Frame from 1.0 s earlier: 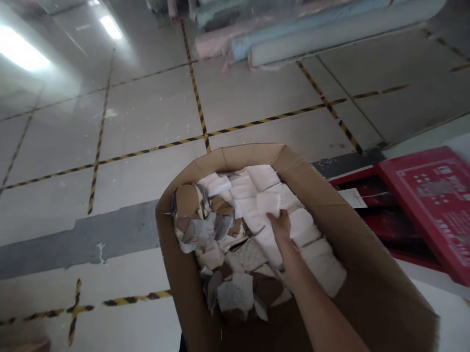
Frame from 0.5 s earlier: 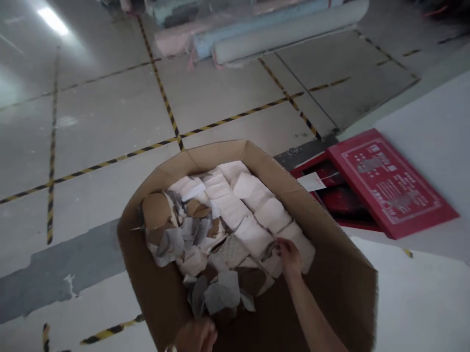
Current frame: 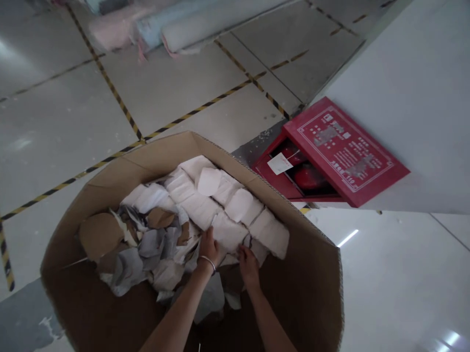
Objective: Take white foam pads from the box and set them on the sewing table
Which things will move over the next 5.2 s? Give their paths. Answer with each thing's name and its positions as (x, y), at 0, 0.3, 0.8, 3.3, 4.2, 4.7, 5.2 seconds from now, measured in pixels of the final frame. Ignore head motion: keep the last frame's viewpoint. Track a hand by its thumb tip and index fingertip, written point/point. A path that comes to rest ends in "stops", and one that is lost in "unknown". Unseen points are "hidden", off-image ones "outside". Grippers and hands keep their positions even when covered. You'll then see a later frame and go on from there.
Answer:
stack of white foam pads: (229, 233) (228, 234) (232, 236) (232, 283) (232, 323) outside outside
left hand: (217, 239)/(215, 228) (212, 239)/(214, 225) (224, 235)/(219, 225) (206, 271)/(219, 270) unknown
right hand: (240, 246)/(241, 245) (251, 251)/(252, 251) (244, 243)/(243, 242) (235, 319)/(235, 300) unknown

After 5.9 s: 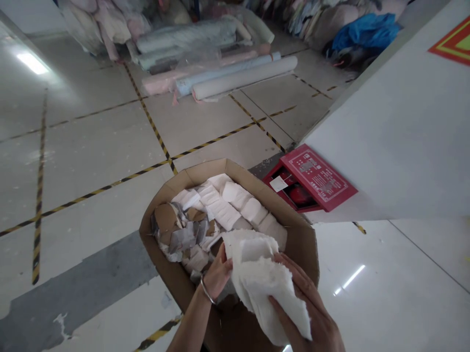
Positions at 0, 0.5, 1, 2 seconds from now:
stack of white foam pads: (263, 279) (279, 294) (269, 286) outside
left hand: (234, 261)/(237, 236) (227, 257)/(236, 235) (229, 266)/(232, 235) (174, 351)/(184, 290)

